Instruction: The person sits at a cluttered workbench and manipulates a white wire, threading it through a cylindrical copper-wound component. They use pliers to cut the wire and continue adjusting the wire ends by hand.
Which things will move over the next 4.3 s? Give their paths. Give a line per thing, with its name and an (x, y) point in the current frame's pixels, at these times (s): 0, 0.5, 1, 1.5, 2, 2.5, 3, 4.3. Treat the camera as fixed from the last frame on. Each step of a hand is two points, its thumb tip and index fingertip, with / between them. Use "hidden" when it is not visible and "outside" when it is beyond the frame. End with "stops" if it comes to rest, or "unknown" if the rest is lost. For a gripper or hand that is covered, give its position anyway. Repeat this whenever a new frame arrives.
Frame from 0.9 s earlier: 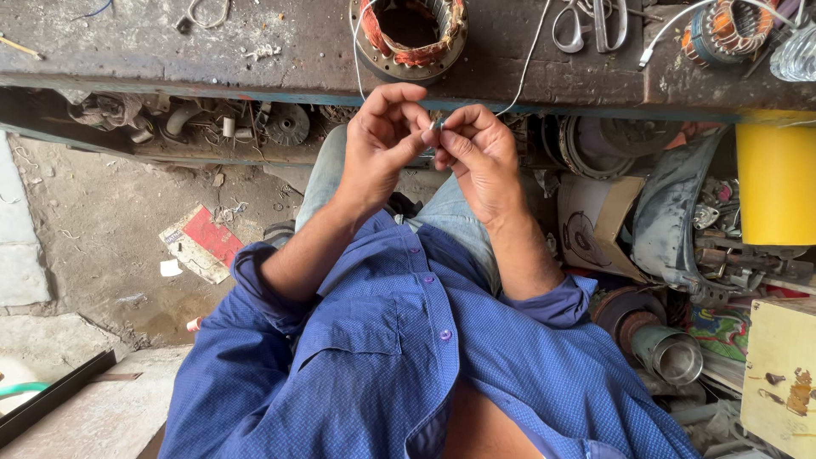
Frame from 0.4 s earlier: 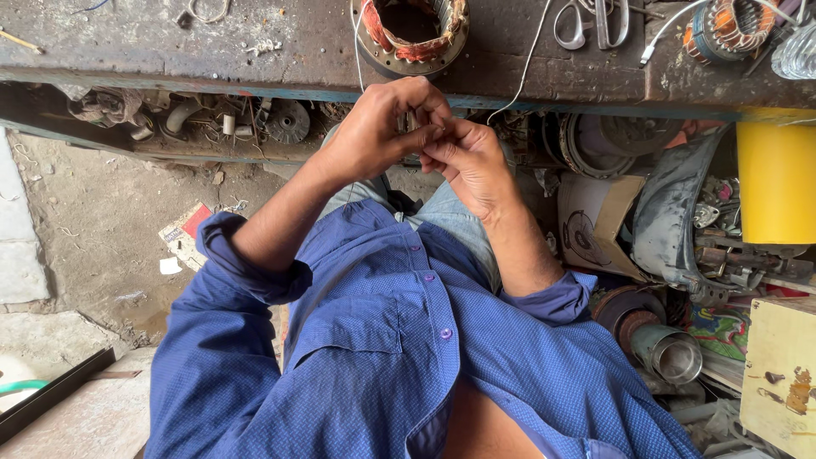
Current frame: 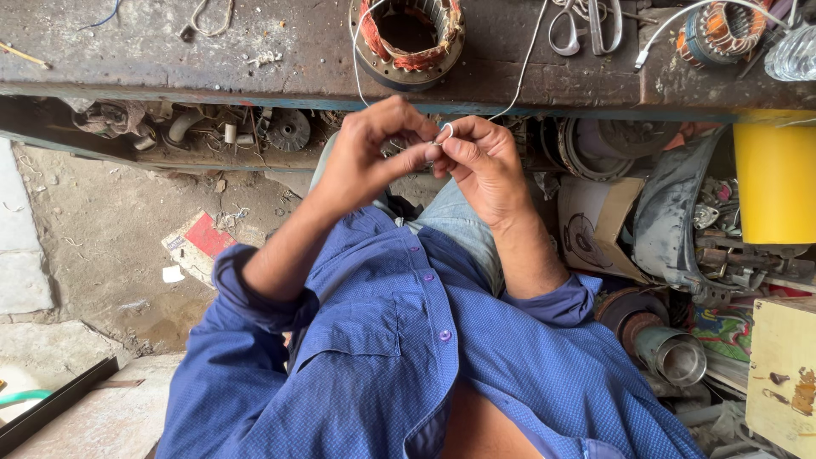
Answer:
thin white wire: (442, 135) (436, 135) (437, 132) (437, 126) (442, 127) (441, 135) (435, 136) (412, 165)
left hand: (435, 151)/(431, 136) (420, 147)/(419, 141) (429, 146)/(418, 139) (427, 141)/(421, 129) (436, 145)/(428, 143) (428, 150)/(424, 146) (428, 150)/(421, 144) (410, 151)/(410, 158)
right hand: (452, 144)/(445, 138) (447, 146)/(441, 140) (445, 143)/(441, 138) (444, 133)/(448, 127) (448, 134)/(459, 126) (443, 139)/(454, 130) (442, 142)/(454, 128) (417, 176)/(413, 178)

